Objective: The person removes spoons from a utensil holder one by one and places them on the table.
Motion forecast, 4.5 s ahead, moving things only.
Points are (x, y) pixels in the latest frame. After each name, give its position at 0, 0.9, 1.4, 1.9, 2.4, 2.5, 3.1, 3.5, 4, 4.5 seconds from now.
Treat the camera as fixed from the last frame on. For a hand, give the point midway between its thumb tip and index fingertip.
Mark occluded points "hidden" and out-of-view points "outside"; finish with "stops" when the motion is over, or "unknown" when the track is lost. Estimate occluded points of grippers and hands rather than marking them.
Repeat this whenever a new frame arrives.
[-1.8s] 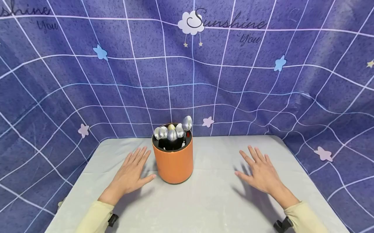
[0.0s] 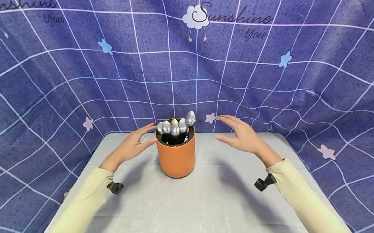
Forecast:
white-handled spoon: (189, 122) (189, 122) (189, 122) (189, 122) (188, 122) (188, 122) (187, 120) (189, 110) (204, 109) (212, 125)
right hand: (213, 127) (195, 112) (189, 116) (187, 117) (187, 116) (187, 116) (187, 105) (191, 92) (207, 90) (213, 107)

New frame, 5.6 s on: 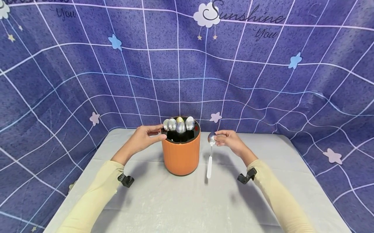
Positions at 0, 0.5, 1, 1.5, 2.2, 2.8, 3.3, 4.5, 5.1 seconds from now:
white-handled spoon: (211, 155) (208, 161) (209, 163) (209, 163) (208, 164) stops
right hand: (210, 137) (207, 143) (208, 146) (207, 147) (205, 149) (205, 150) (209, 150) (209, 130) (198, 117)

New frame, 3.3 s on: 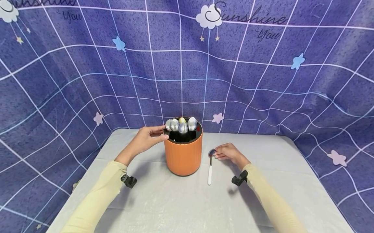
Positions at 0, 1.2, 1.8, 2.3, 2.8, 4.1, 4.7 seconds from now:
right hand: (211, 150) (211, 131) (200, 117) (193, 120) (190, 122) (191, 124) (192, 120)

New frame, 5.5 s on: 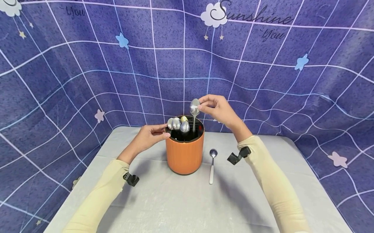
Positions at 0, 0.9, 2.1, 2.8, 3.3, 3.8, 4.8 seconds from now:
small steel spoon: (195, 115) (215, 115) (223, 148) (225, 157) (225, 161) (225, 163) (223, 165)
right hand: (194, 106) (217, 100) (224, 133) (224, 142) (225, 146) (224, 148) (222, 151)

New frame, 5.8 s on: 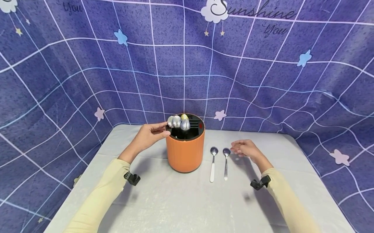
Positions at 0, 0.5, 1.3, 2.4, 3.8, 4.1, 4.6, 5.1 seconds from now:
large steel spoon: (185, 126) (185, 126) (185, 126) (185, 125) (184, 125) (184, 122) (184, 118) (184, 112)
right hand: (228, 145) (222, 134) (200, 121) (183, 124) (182, 125) (183, 121) (182, 112) (183, 100)

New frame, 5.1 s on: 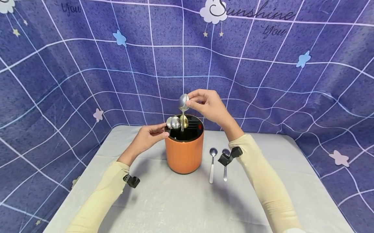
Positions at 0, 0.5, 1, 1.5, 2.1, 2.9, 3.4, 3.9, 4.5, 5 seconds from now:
large steel spoon: (183, 113) (188, 109) (206, 112) (221, 121) (230, 134) (237, 154) (239, 159) (238, 162) (238, 165) (237, 166)
right hand: (182, 101) (186, 93) (206, 94) (221, 103) (229, 118) (235, 136) (237, 142) (236, 147) (235, 150) (234, 150)

